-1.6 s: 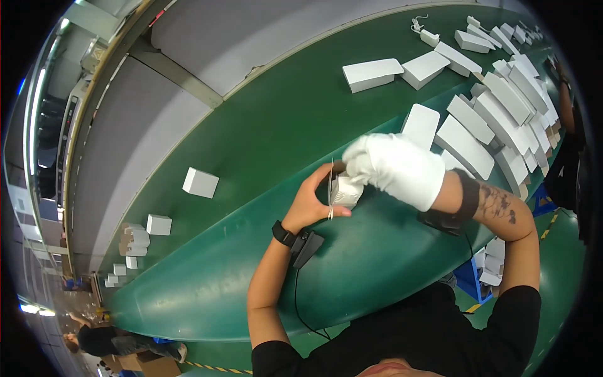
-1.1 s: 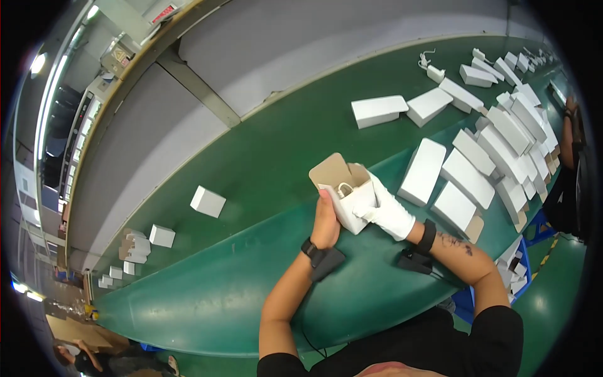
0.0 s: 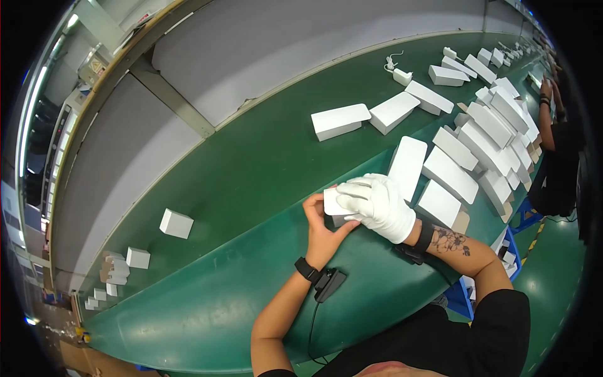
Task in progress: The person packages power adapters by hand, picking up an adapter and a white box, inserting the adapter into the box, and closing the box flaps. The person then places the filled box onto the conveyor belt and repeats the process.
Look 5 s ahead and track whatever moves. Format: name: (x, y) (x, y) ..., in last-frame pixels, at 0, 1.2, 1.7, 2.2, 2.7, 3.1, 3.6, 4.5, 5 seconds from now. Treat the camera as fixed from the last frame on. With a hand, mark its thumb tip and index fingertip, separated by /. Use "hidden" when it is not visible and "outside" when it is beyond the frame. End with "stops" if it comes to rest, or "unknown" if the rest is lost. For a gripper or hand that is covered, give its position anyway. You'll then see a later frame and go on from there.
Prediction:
white cardboard box: (339, 206) (345, 206) (347, 208) (238, 191) (235, 187) stops
white power adapter: (401, 76) (401, 76) (401, 76) (389, 82) (384, 79) (413, 165) (414, 178) (399, 160) (393, 167)
left hand: (352, 215)/(333, 189) (356, 206)/(347, 179) (355, 208)/(344, 184) (234, 194)/(215, 174) (296, 158)/(319, 147) (366, 138)/(370, 127) (380, 147)/(382, 136) (377, 154)/(388, 151) (369, 160)/(379, 157)
right hand: (349, 211)/(341, 195) (346, 207)/(328, 183) (348, 206)/(328, 194) (380, 84)/(386, 81) (393, 88)/(395, 75) (405, 192)/(399, 165) (388, 197)/(402, 171) (392, 187)/(386, 166) (382, 199)/(380, 182)

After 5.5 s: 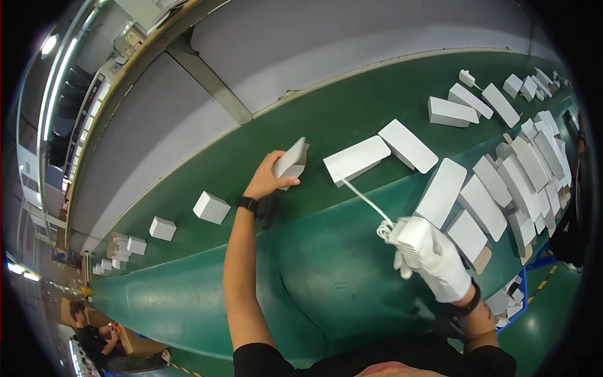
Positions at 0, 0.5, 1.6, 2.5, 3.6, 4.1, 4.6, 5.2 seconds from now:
white power adapter: (411, 238) (391, 235) (405, 196) hidden hidden hidden hidden hidden
white cardboard box: (291, 161) (359, 232) (403, 194) (425, 189) (423, 197) (374, 176) (309, 162) (309, 162)
white cardboard box: (356, 159) (356, 159) (356, 159) (356, 159) (356, 159) (356, 159) (356, 159) (509, 176)
white cardboard box: (407, 146) (407, 146) (407, 146) (407, 146) (407, 146) (407, 146) (462, 131) (538, 176)
left hand: (299, 188)/(289, 154) (363, 258)/(369, 208) (391, 205)/(376, 183) (411, 204)/(398, 177) (424, 209)/(408, 182) (367, 199)/(348, 178) (309, 167)/(282, 134) (481, 189)/(500, 159)
right hand: (422, 246)/(404, 223) (396, 232)/(382, 223) (397, 212)/(406, 174) (414, 203)/(409, 177) (419, 202)/(408, 178) (410, 187)/(400, 150) (440, 158)/(434, 127) (516, 166)/(520, 143)

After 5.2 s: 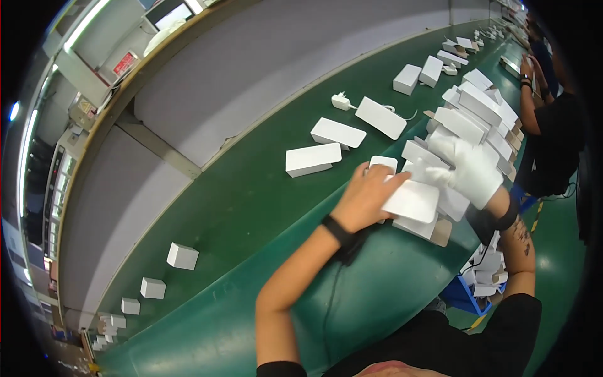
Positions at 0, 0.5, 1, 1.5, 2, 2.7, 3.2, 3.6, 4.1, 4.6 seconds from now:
white cardboard box: (411, 200) (412, 214) (381, 212) stops
white cardboard box: (312, 159) (312, 159) (312, 159) (312, 159) (312, 159) (312, 159) (280, 185) (319, 250) (330, 265) (322, 240)
white cardboard box: (337, 134) (337, 134) (337, 140) (400, 152) (423, 173) stops
white power adapter: (341, 101) (348, 100) (330, 103) (341, 11) outside (362, 217) (400, 228) (351, 249) (330, 268) (324, 234)
left hand: (393, 214)/(408, 172) (378, 199)/(378, 151) (327, 151)/(338, 129) (387, 152)/(386, 114) (445, 204)/(467, 162) (338, 176)/(347, 158) (266, 187)/(275, 155) (333, 279)/(330, 230) (339, 285)/(332, 240) (307, 238)/(303, 212)
right hand: (433, 173)/(432, 142) (350, 98)/(359, 97) (331, 103)/(337, 104) (342, 6)/(340, 14) (310, 15)/(305, 15) (353, 235)/(352, 197) (397, 241)/(383, 209) (357, 262)/(346, 240) (342, 282)/(326, 270) (328, 254)/(321, 222)

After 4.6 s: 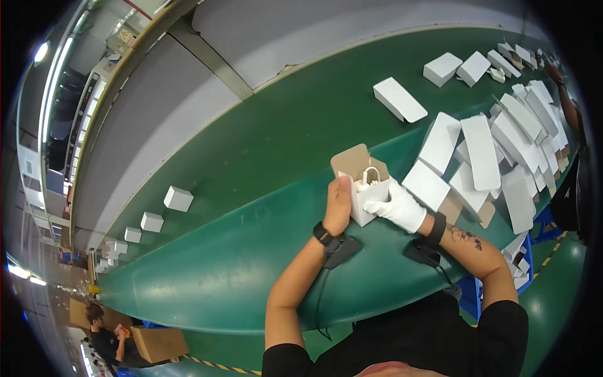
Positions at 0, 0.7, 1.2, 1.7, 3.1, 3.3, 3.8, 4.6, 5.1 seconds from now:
white cardboard box: (364, 188) (373, 173) (376, 176) (377, 190) (288, 152) stops
white cardboard box: (442, 69) (442, 69) (442, 69) (442, 69) (442, 69) (421, 76) (566, 142) hidden hidden
left hand: (350, 179)/(348, 153) (371, 186)/(369, 166) (369, 182)/(361, 158) (380, 190)/(372, 171) (400, 115)/(385, 75) (389, 97)/(372, 70) (459, 134)/(457, 80) (435, 200)/(442, 186) (385, 162)/(376, 174)
right hand: (366, 206)/(365, 170) (376, 188)/(376, 159) (379, 185)/(375, 160) (378, 184)/(370, 162) unknown

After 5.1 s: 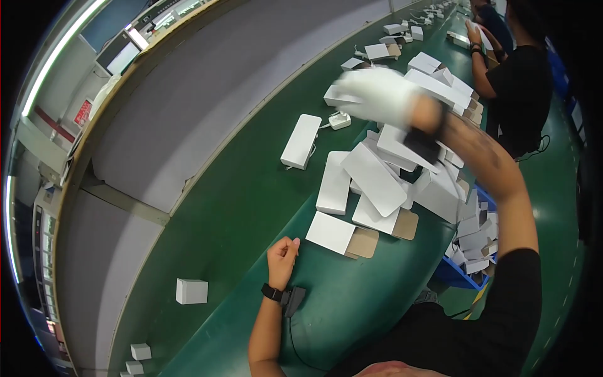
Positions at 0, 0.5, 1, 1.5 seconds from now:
white cardboard box: (301, 141) (301, 141) (286, 151) (287, 177)
white power adapter: (339, 120) (330, 115) (261, 65) (319, 274)
left hand: (297, 239)/(294, 253) (301, 236)/(300, 250) (285, 235)/(290, 247) (254, 224)/(268, 209)
right hand: (363, 118)/(360, 102) (332, 127)/(337, 116) (260, 84)/(270, 62) (324, 296)/(314, 263)

